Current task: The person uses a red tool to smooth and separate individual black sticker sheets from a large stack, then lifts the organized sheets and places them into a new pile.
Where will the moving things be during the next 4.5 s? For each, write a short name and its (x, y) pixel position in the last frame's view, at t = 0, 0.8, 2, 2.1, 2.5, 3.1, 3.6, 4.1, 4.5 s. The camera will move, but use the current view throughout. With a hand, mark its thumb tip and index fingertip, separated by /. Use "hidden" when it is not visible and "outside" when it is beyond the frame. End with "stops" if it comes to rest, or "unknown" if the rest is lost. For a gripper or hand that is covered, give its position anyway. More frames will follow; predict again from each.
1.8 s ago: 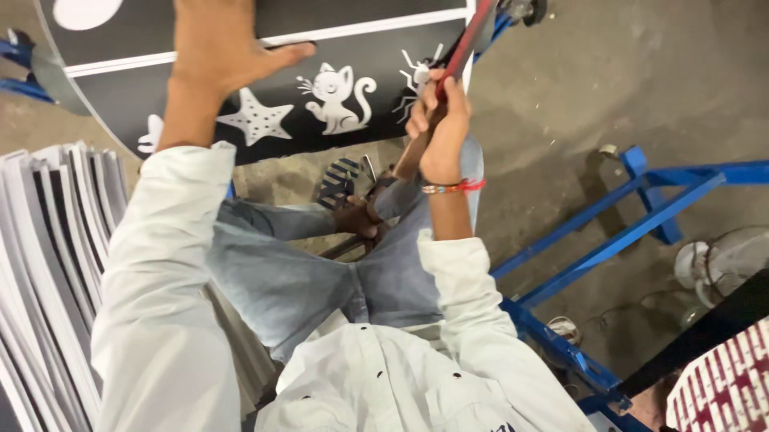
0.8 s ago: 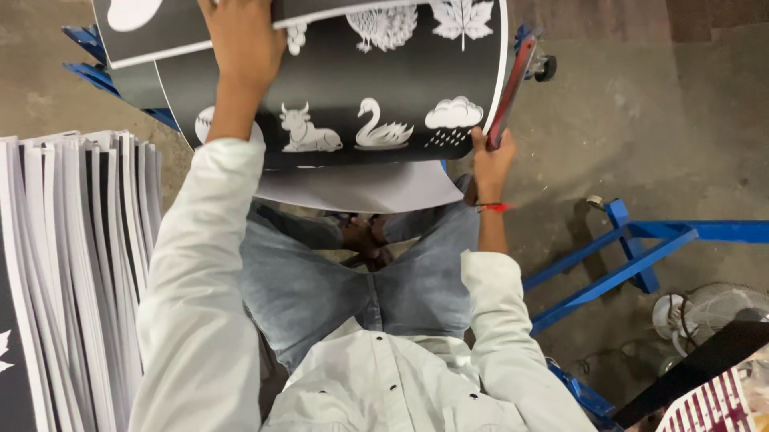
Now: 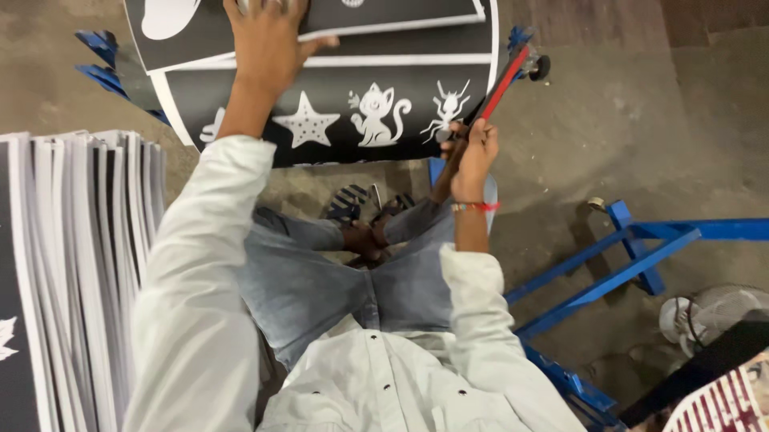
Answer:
red knife with wooden handle: (481, 120) (484, 146) (493, 127) (487, 143) (472, 166) (351, 142) (425, 164) (387, 187) (498, 129)
bunch of black sheets with white pictures: (318, 12) (194, 4) outside outside (278, 23) (314, 23) (299, 43) (310, 60) outside
left hand: (337, 53)/outside (264, 10)/outside unknown
right hand: (480, 123)/(470, 129) (462, 136)/(479, 140) (476, 105)/(499, 110) (467, 124)/(480, 129) (456, 153)/(465, 158) (348, 134)/(344, 134) (422, 152)/(409, 156) (386, 175)/(380, 193) (480, 106)/(486, 117)

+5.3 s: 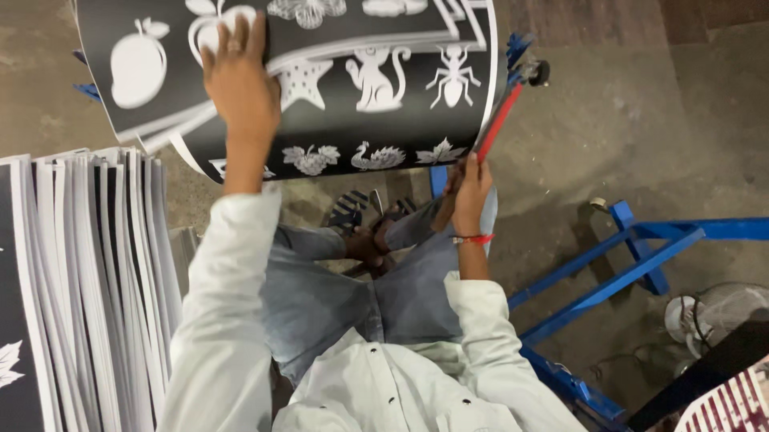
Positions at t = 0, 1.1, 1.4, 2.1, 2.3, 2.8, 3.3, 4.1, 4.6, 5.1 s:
red knife with wooden handle: (479, 156) (484, 163) (466, 179) (330, 172) (371, 168) (432, 182) (419, 173) (503, 127) (485, 169) (483, 150)
bunch of black sheets with white pictures: (282, 24) (284, 20) (283, 44) (287, 59) (285, 64) (288, 53) (306, 65) (296, 7) (287, 14) (288, 9)
left hand: (259, 77)/(257, 18) (281, 70)/(275, 17) (276, 123)/(281, 75) (286, 130)/(296, 93) (283, 132)/(295, 95) (290, 111)/(300, 76) (304, 127)/(314, 91) (280, 38)/outside (291, 78)/(277, 17) (262, 53)/(264, 2)
right hand: (472, 160)/(461, 169) (458, 153)/(472, 154) (444, 173)/(462, 170) (349, 168)/(341, 164) (371, 170)/(361, 180) (437, 182)/(418, 187) (432, 160)/(418, 166) (461, 124)/(466, 134) (468, 156)/(474, 163) (480, 148)/(466, 158)

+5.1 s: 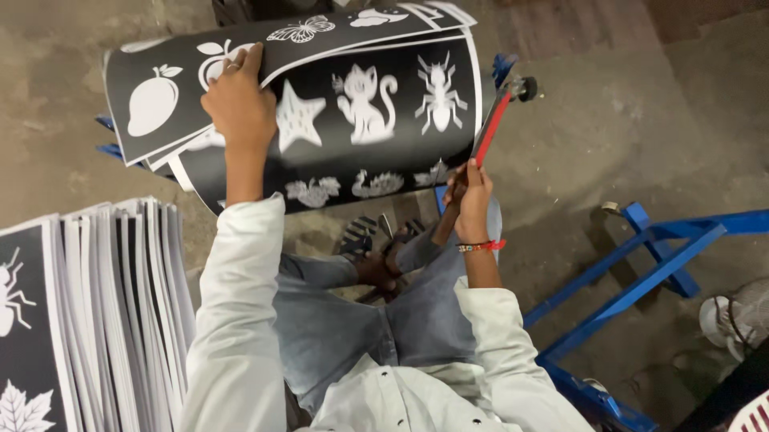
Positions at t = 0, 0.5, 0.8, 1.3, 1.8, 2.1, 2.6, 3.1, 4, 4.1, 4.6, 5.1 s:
red knife with wooden handle: (477, 162) (359, 189) (398, 171) (475, 187) (476, 145) (351, 186) (489, 152) (469, 183) (359, 186) (337, 205) (480, 162) (464, 196)
bunch of black sheets with white pictures: (276, 48) (279, 78) (275, 76) (254, 70) (265, 69) (265, 80) (272, 40) (259, 73) (267, 68) (264, 83) (263, 42) (248, 78)
left hand: (255, 91)/(254, 44) (289, 163)/(289, 127) (255, 129)/(254, 82) (258, 127)/(246, 83) (267, 135)/(263, 87) (296, 174)/(278, 127) (253, 78)/(251, 32) (271, 169)/(264, 120) (291, 158)/(284, 119) (300, 182)/(283, 141) (261, 84)/(249, 39) (271, 181)/(260, 132)
right hand: (474, 160)/(461, 171) (365, 183)/(364, 186) (385, 178)/(388, 183) (449, 181)/(464, 175) (472, 147)/(456, 158) (351, 187)/(349, 205) (459, 140)/(477, 141) (447, 182)/(461, 183) (367, 177)/(361, 190) (335, 203)/(335, 219) (452, 151)/(476, 149) (454, 183)/(455, 187)

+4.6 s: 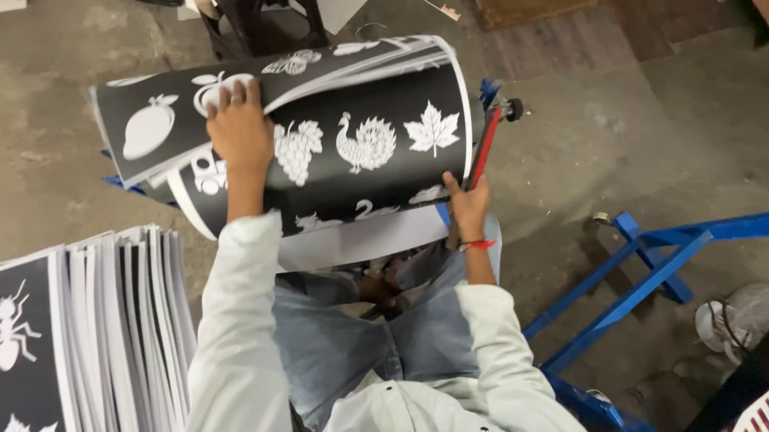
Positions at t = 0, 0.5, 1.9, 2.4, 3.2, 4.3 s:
red knife with wooden handle: (473, 182) (460, 215) (459, 206) (471, 176) (437, 168) (463, 170)
bunch of black sheets with white pictures: (264, 78) (250, 112) (265, 99) (270, 83) (281, 84) (285, 98)
left hand: (262, 116)/(251, 76) (273, 208)/(263, 162) (281, 179)/(271, 136) (267, 141)/(261, 95) (276, 140)/(266, 98) (299, 157)/(292, 115)
right hand: (445, 173)/(469, 170) (450, 202)/(450, 206) (439, 196)/(456, 192) (465, 174)/(454, 181) (408, 169)/(420, 169) (452, 167)/(437, 175)

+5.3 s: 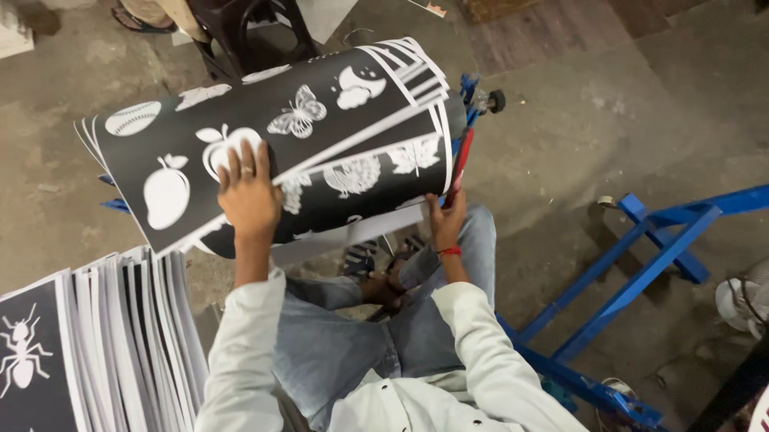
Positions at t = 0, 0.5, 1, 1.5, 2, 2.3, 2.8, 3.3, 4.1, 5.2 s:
red knife with wooden handle: (452, 198) (455, 174) (355, 214) (460, 170) (456, 208) (455, 162) (351, 227) (457, 182) (441, 165) (357, 225)
bunch of black sheets with white pictures: (255, 114) (259, 107) (260, 115) (251, 92) (247, 131) (253, 94) (264, 120) (261, 96) (268, 105) (266, 121)
left hand: (274, 184)/(261, 140) (271, 173)/(260, 131) (264, 186)/(266, 152) (248, 149)/(234, 108) (260, 223)/(250, 181) (258, 151)/(242, 113) (276, 204)/(269, 174) (275, 158)/(253, 113) (284, 172)/(268, 129) (279, 217)/(272, 177)
right hand: (426, 191)/(445, 189) (451, 179)/(438, 187) (353, 218)/(354, 230) (432, 165)/(449, 163) (436, 193)/(447, 191) (450, 161)/(441, 169) (344, 226)/(346, 242) (433, 171)/(453, 168) (423, 176)/(417, 174) (346, 229)/(344, 232)

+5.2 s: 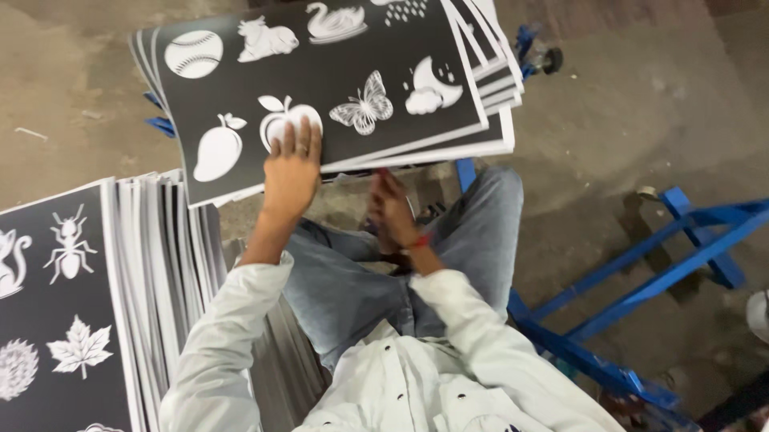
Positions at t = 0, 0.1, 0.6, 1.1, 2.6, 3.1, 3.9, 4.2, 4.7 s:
red knife with wooden handle: (384, 186) (399, 196) (430, 277) (457, 302) stops
bunch of black sheets with white pictures: (312, 58) (317, 64) (312, 51) (327, 87) (367, 113) (349, 156) (333, 124) (363, 168) (356, 160)
left hand: (313, 161)/(312, 118) (319, 169)/(313, 127) (325, 143)/(320, 111) (334, 208)/(326, 181) (199, 301)/(233, 231) (224, 265)/(212, 251) (213, 253)/(214, 245) (228, 245)/(224, 234) (212, 261)/(204, 245)
right hand: (377, 184)/(375, 187) (394, 184)/(394, 199) (436, 288)/(439, 288) (533, 190)/(505, 194) (490, 186)/(486, 164) (380, 283)/(378, 293) outside (552, 105)/(559, 93) (538, 127)/(550, 109)

